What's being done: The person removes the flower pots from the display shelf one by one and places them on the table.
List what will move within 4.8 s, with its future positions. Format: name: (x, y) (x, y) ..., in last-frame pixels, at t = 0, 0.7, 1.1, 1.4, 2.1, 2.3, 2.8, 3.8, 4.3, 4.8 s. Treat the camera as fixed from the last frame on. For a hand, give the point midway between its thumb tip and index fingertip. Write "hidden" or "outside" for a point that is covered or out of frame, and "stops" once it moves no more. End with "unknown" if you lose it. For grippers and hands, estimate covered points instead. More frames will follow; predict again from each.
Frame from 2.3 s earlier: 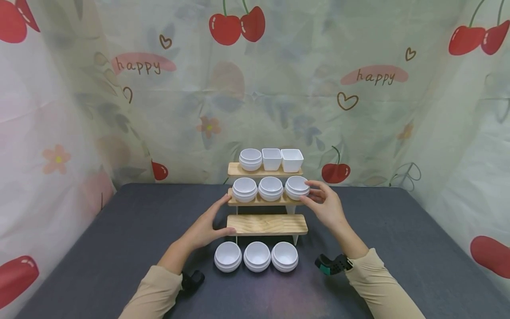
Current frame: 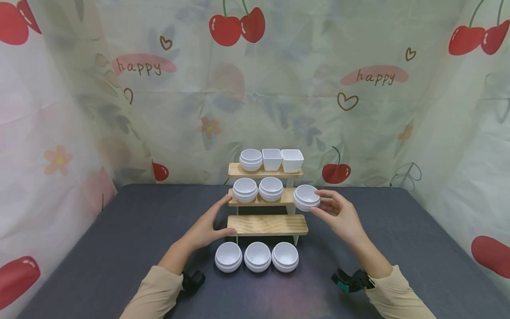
round white flower pot: (306, 198) (310, 202) (311, 205) (312, 208) (314, 214) (315, 215) (315, 220) (316, 234) (316, 241) (315, 247)
right hand: (311, 199) (314, 203) (316, 206) (317, 209) (319, 215) (319, 216) (320, 220) (322, 232) (322, 238) (321, 243)

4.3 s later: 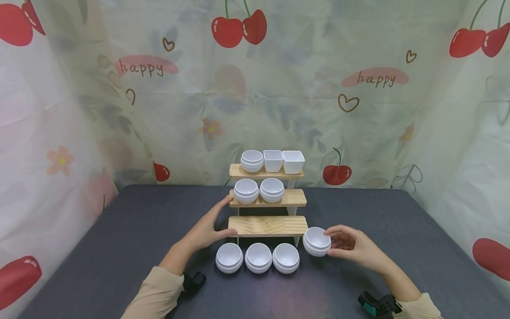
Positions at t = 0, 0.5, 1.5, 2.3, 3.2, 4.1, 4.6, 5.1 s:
round white flower pot: (317, 242) (315, 248) (314, 255) stops
right hand: (323, 239) (322, 245) (320, 252) (320, 255) (320, 252) (314, 221) (297, 201) (284, 190)

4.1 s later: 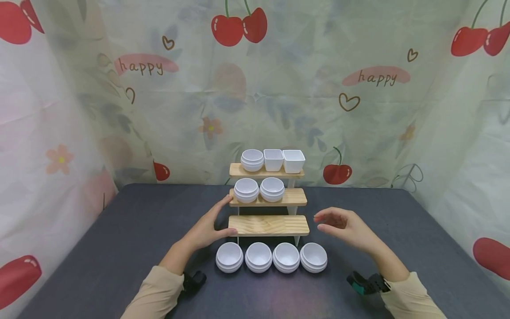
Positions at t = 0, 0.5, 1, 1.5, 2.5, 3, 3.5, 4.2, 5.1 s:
round white flower pot: (272, 190) (272, 190) (272, 190) (272, 190) (272, 189) (274, 189) (281, 191) (288, 196) (297, 201)
right hand: (314, 220) (297, 201) (284, 189) (278, 189) (277, 190) (280, 190) (285, 192) (293, 196) (301, 201)

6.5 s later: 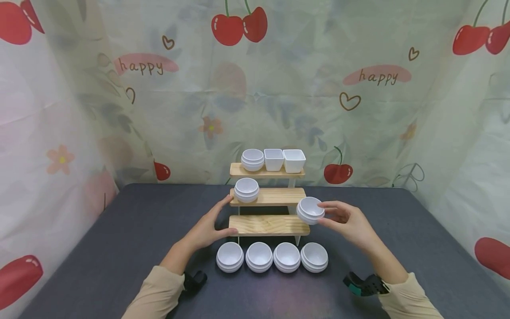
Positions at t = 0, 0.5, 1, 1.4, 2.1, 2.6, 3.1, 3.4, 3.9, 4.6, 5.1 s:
round white flower pot: (311, 211) (316, 216) (322, 222) (327, 226) (333, 230) (335, 235) (338, 239) (340, 241) (340, 246) (341, 252) (341, 255)
right hand: (315, 211) (321, 216) (327, 221) (332, 225) (338, 229) (341, 233) (344, 237) (346, 238) (346, 242) (346, 248) (348, 251)

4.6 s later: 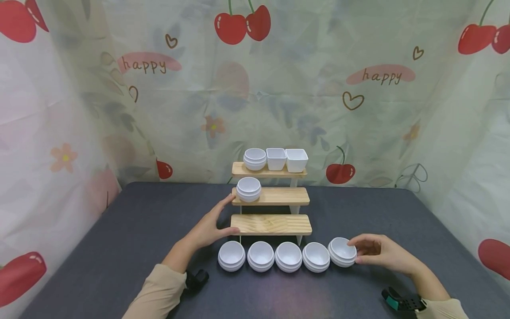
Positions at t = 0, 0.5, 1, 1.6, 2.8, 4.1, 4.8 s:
right hand: (348, 249) (350, 252) (350, 253) (351, 253) (323, 215) (259, 189) (255, 188)

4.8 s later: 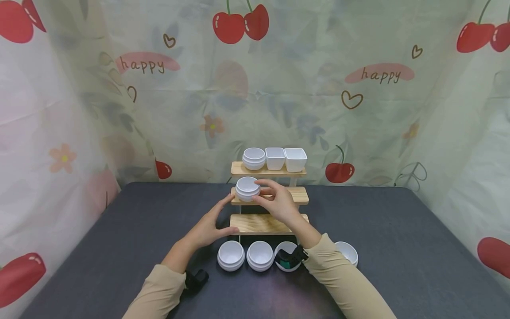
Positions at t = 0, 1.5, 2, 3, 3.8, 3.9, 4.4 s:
round white flower pot: (248, 189) (251, 187) (254, 188) (258, 196) (259, 204) (259, 205) (258, 211)
right hand: (254, 188) (258, 188) (261, 189) (265, 197) (266, 205) (266, 206) (265, 211)

